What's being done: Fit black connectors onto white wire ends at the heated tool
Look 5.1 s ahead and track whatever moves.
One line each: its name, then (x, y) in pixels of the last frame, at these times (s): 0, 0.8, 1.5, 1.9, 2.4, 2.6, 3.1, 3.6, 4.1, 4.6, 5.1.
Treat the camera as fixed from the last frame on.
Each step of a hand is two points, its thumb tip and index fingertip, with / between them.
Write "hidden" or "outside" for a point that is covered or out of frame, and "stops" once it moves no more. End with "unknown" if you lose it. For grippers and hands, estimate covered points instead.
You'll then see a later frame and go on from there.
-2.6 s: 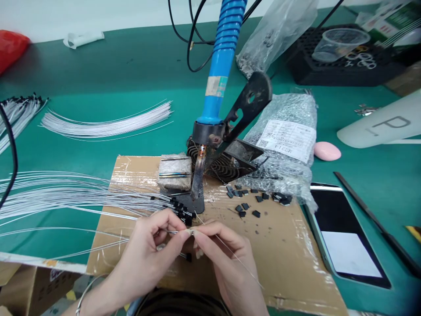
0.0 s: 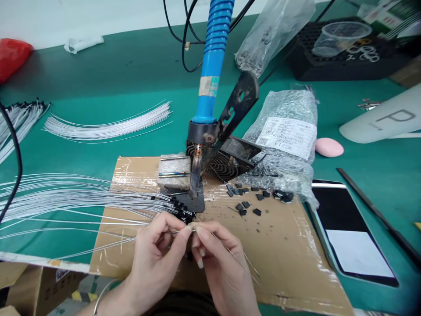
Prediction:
thin silver solder wire: (229, 250) (228, 249) (229, 248) (233, 243) (233, 245) (232, 248) (231, 249) (228, 251) (314, 265) (293, 261) (292, 259)
left hand: (187, 225)/(187, 241) (185, 221)/(185, 232) (184, 228)/(189, 239) (185, 230)/(191, 244) (184, 229)/(189, 240) (184, 228)/(190, 238) (184, 227)/(190, 237) (188, 225)/(192, 237) (177, 218)/(180, 219) (181, 219)/(184, 224) (182, 218)/(185, 223)
right hand: (199, 227)/(192, 237) (197, 227)/(189, 224) (196, 228)/(192, 236) (197, 229)/(197, 243) (200, 228)/(195, 238) (200, 227)/(194, 236) (200, 226)/(193, 237) (201, 228)/(193, 236) (260, 215)/(260, 208) (256, 214)/(263, 213) (257, 209)/(263, 212)

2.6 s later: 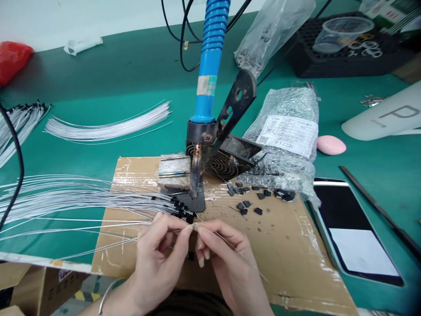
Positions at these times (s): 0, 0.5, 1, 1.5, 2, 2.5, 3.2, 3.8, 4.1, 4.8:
pair of white wires: (111, 224) (110, 224) (111, 225) (107, 225) (107, 223) (106, 225) (108, 222) (112, 220) (115, 218) (116, 216)
small black connector: (259, 211) (259, 211) (259, 211) (259, 211) (259, 210) (259, 209) (268, 211) (230, 219) (197, 219) (195, 217)
thin silver solder wire: (233, 248) (232, 248) (229, 250) (316, 264) (295, 261) (294, 258) (308, 262) (273, 242) (239, 243) (237, 242)
left hand: (185, 228)/(191, 238) (185, 227)/(191, 237) (188, 225)/(192, 237) (177, 218)/(180, 219) (181, 219)/(185, 224) (182, 218)/(185, 223) (179, 213)/(180, 222) (190, 219)/(187, 228) (191, 219)/(190, 230) (189, 218)/(189, 231)
right hand: (201, 226)/(195, 236) (200, 226)/(194, 237) (201, 228)/(193, 236) (261, 215)/(261, 207) (257, 213)/(264, 213) (258, 208)/(264, 211) (274, 209)/(271, 210) (232, 218)/(228, 216) (199, 218)/(195, 220) (198, 218)/(194, 221)

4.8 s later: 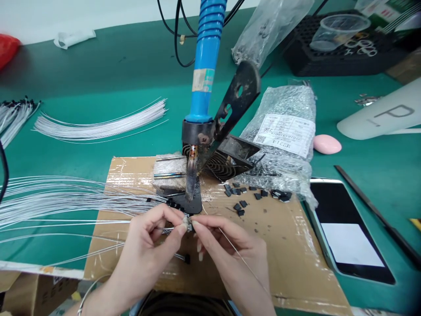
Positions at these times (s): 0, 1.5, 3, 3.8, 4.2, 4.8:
pair of white wires: (107, 222) (113, 199) (110, 200) stops
small black connector: (189, 225) (188, 201) stops
thin silver solder wire: (234, 248) (227, 243) (230, 243) (227, 243) stops
left hand: (185, 221)/(185, 236) (183, 201)/(184, 208) stops
right hand: (193, 222)/(190, 225) (208, 215)/(212, 235) stops

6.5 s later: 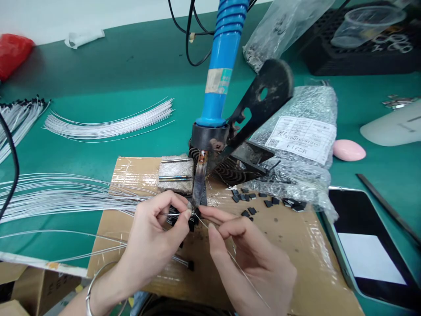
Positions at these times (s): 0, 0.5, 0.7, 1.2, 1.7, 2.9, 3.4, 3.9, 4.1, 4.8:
pair of white wires: (115, 203) (116, 202) (116, 202) (114, 203) (114, 203) (115, 206) (97, 207) hidden hidden hidden
small black connector: (197, 212) (197, 212) (197, 212) (196, 212) (197, 213) (197, 214) (179, 212) hidden hidden hidden
thin silver solder wire: (234, 260) (228, 263) (227, 263) (227, 264) (226, 261) (227, 263) (277, 271) (323, 280) (344, 284) (333, 278)
left hand: (189, 210)/(191, 220) (189, 210)/(192, 219) (189, 210)/(191, 220) (188, 210)/(192, 219) (190, 211)/(192, 221) (187, 212)/(191, 223) (163, 209)/(172, 213) (142, 138)/(142, 131) (144, 136)/(143, 127) (135, 130)/(133, 121)
right hand: (210, 226)/(214, 245) (206, 232)/(209, 243) (206, 231)/(210, 242) (205, 231)/(209, 243) (205, 231)/(208, 242) (206, 228)/(207, 241) (248, 220)/(251, 233) (317, 229)/(292, 220) (309, 223)/(288, 225) (293, 218)/(280, 225)

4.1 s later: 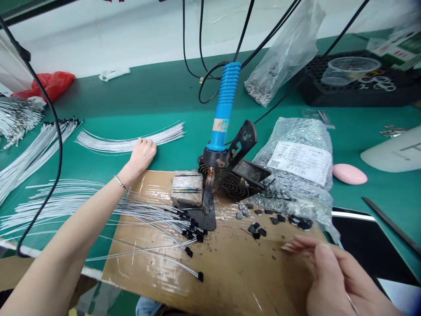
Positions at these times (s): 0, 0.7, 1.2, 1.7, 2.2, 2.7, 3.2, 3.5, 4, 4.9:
pair of white wires: hidden hidden (133, 139) (127, 224) (147, 240) (143, 245) (138, 227) stops
thin silver solder wire: (352, 303) (343, 299) (340, 296) (304, 297) (261, 299) (258, 294) (241, 282) (245, 265) (246, 276) (250, 273)
left hand: (158, 152)/(158, 144) (152, 147)/(151, 139) (139, 133)/(137, 138) (125, 216)/(116, 225) (146, 232)/(139, 242) (147, 240)/(145, 246) (203, 260)/(202, 272) (203, 250)/(200, 265) (203, 245)/(196, 259) (207, 249)/(199, 263)
right hand: (312, 240)/(295, 243) (299, 236)/(288, 243) (292, 239)/(286, 244) (302, 259)/(275, 269) (219, 274)/(228, 303) (221, 267)/(229, 299) (213, 258)/(214, 278) (226, 244)/(213, 256) (211, 250)/(204, 250) (213, 249)/(213, 269)

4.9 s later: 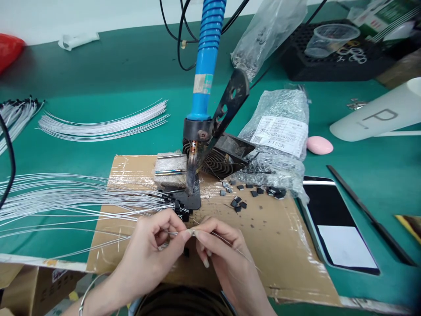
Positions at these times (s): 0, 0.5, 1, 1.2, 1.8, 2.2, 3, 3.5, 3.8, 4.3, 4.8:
pair of white wires: (116, 215) (114, 218) (112, 220) (111, 221) (110, 221) (111, 219) (113, 217) (113, 219) (113, 220) (114, 222) (115, 223)
left hand: (191, 229)/(184, 243) (187, 224)/(183, 241) (184, 225)/(183, 238) (186, 222)/(184, 238) (183, 221)/(183, 236) (184, 224)/(186, 238) (185, 229)/(189, 245) (186, 226)/(188, 241) (185, 227)/(189, 240) (186, 225)/(190, 240) (189, 226)/(191, 243)
right hand: (196, 229)/(197, 246) (200, 227)/(195, 239) (198, 226)/(192, 230) (203, 221)/(190, 222) (194, 228)/(189, 232) (195, 227)/(190, 234) (197, 228)/(197, 244) (200, 228)/(193, 235) (199, 226)/(195, 238) (200, 227)/(193, 233) (200, 227)/(197, 240)

